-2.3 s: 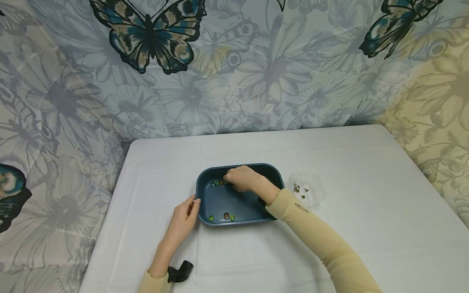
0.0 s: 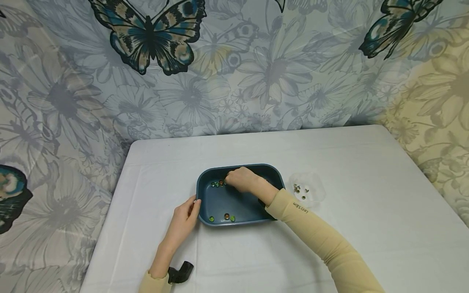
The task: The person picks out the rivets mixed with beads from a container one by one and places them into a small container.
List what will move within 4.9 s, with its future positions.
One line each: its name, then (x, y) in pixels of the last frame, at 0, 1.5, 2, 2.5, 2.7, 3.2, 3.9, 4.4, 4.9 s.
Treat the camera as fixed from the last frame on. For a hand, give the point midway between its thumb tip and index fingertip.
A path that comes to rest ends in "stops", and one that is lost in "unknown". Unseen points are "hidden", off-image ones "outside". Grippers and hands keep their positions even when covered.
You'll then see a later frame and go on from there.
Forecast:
right hand: (237, 185) (239, 186) (241, 186) (245, 185) (246, 184) (250, 184) (256, 183) (263, 181) (272, 182)

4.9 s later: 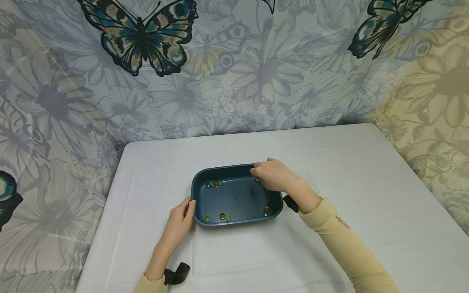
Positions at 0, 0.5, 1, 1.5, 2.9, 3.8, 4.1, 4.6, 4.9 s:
small metal rivet: hidden hidden hidden hidden (294, 183) (295, 196) stops
right hand: (266, 180) (273, 178) (282, 180) (289, 180) (305, 185) (303, 185) (301, 184) (297, 182) (294, 182)

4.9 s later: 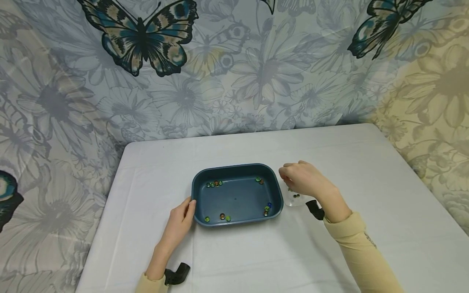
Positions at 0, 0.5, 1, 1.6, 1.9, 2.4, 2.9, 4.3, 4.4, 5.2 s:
right hand: (294, 181) (287, 181) (282, 182) (273, 183) (268, 184) (263, 184) (255, 183) (241, 182) (240, 182) (232, 183)

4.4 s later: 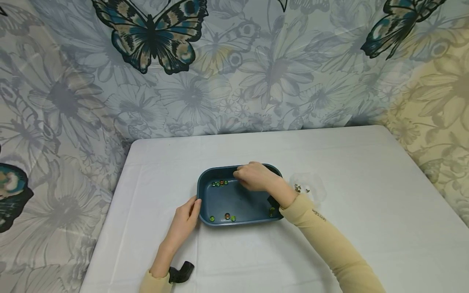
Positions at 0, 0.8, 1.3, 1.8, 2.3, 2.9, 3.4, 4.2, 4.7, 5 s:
right hand: (247, 182) (239, 183) (232, 184) (229, 186) (226, 185) (225, 187) (225, 187) (227, 187) stops

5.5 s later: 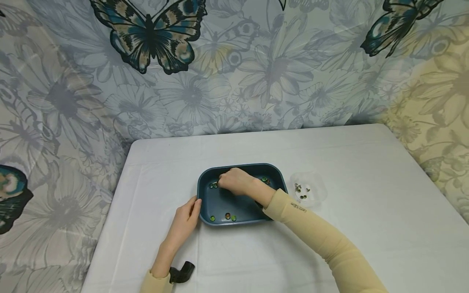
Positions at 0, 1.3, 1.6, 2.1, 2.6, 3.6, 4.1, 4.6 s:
small metal rivet: (218, 184) (237, 180) hidden hidden hidden hidden hidden (300, 181)
right hand: (231, 188) (247, 185) (252, 183) (260, 179) (272, 180) (295, 180) (305, 181) (312, 183)

